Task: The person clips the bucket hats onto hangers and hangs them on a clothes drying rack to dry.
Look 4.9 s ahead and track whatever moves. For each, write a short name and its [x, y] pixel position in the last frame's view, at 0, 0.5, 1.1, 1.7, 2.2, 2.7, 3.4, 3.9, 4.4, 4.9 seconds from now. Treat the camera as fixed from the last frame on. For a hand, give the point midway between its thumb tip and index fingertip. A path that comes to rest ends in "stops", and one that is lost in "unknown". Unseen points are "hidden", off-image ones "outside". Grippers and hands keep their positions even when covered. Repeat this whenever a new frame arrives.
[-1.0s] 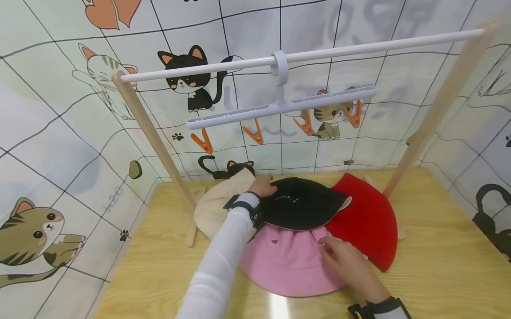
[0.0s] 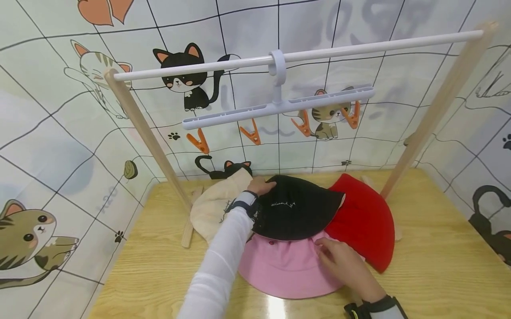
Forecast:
black bucket hat: [295, 207] [292, 207] [288, 201] [271, 190] [247, 185] [229, 189] [220, 194] [212, 196] [206, 195] [205, 194]
left hand: [274, 186] [274, 180] [274, 175] [261, 167] [236, 162] [219, 166] [209, 173] [201, 174] [194, 173] [194, 172]
right hand: [318, 252] [317, 250] [316, 249] [315, 243] [305, 227] [265, 197] [234, 161] [214, 142] [201, 131] [196, 131]

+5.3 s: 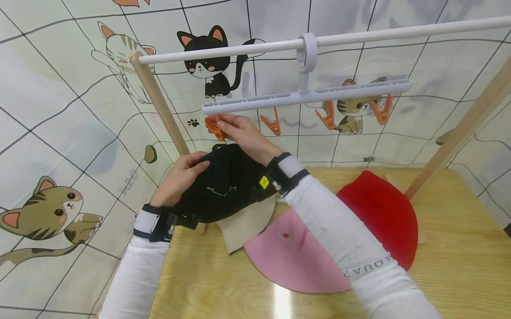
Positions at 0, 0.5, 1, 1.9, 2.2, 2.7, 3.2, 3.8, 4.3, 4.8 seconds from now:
black bucket hat: [224, 184] [224, 183] [225, 181] [224, 176] [221, 174] [222, 171] [216, 168] [207, 168] [202, 171] [202, 175]
pale blue hanger with orange clips: [304, 97] [305, 99] [307, 102] [310, 101] [309, 95] [303, 99] [287, 98] [264, 100] [251, 100] [250, 98]
left hand: [216, 161] [214, 160] [217, 158] [211, 154] [208, 154] [204, 152] [194, 150] [180, 150] [175, 155] [176, 159]
right hand: [217, 120] [216, 121] [220, 122] [223, 123] [226, 121] [247, 135] [264, 154] [275, 164] [277, 167] [279, 170]

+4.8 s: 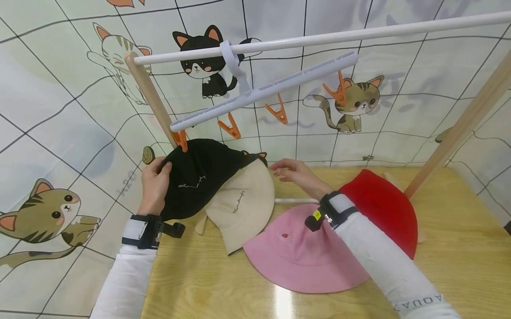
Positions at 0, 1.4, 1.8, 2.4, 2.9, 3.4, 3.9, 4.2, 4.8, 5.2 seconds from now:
cream bucket hat: [241, 204] [241, 204] [241, 204] [241, 204] [241, 204] [243, 204] [244, 203] [250, 203] [252, 200] [254, 197]
left hand: [174, 160] [169, 155] [181, 159] [210, 179] [225, 199] [220, 199] [218, 198] [220, 196] [225, 187] [229, 179]
right hand: [277, 170] [279, 171] [280, 172] [282, 173] [283, 175] [285, 176] stops

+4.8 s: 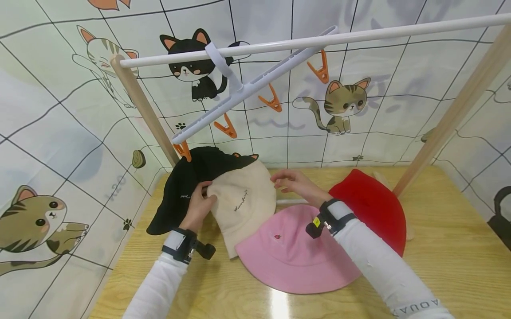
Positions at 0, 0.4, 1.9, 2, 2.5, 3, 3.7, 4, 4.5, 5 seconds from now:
cream bucket hat: [244, 202] [245, 199] [243, 191] [242, 189] [242, 187] [243, 185] [239, 184] [237, 183] [237, 181] [237, 179]
left hand: [216, 190] [220, 182] [229, 162] [230, 160] [231, 156] [234, 154] [235, 153] [232, 152] [231, 149] [229, 147]
right hand: [277, 181] [275, 180] [268, 164] [266, 161] [259, 154] [245, 133] [225, 117] stops

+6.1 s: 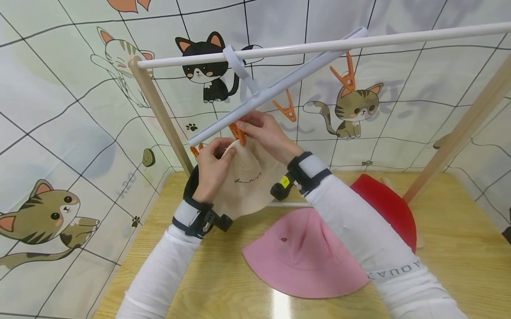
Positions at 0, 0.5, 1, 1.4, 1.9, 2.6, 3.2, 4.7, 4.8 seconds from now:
left hand: [237, 145] [238, 144] [240, 144] [238, 142] [247, 140] [274, 156] [296, 184] [304, 212] [304, 211]
right hand: [240, 122] [261, 135] [279, 146] [286, 148] [290, 146] [297, 146] [302, 149] [310, 159] [310, 160]

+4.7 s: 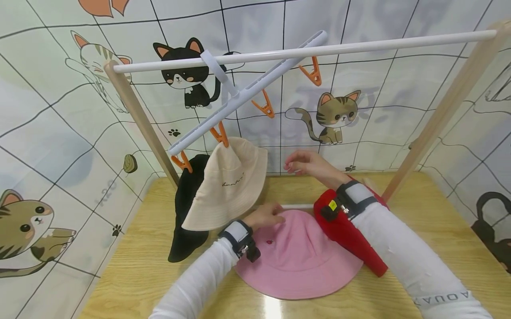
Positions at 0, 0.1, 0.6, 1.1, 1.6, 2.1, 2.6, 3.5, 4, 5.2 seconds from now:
pink bucket hat: [296, 253] [296, 253] [293, 259] [293, 261] [291, 250] [291, 242] [293, 234] [295, 224] [292, 215] [263, 190]
left hand: [287, 217] [287, 216] [284, 218] [287, 221] [286, 211] [287, 205] [287, 199] [290, 191] [287, 181] [262, 155]
right hand: [292, 164] [291, 165] [291, 169] [291, 171] [290, 170] [292, 167] [293, 161] [280, 116] [270, 96] [261, 112]

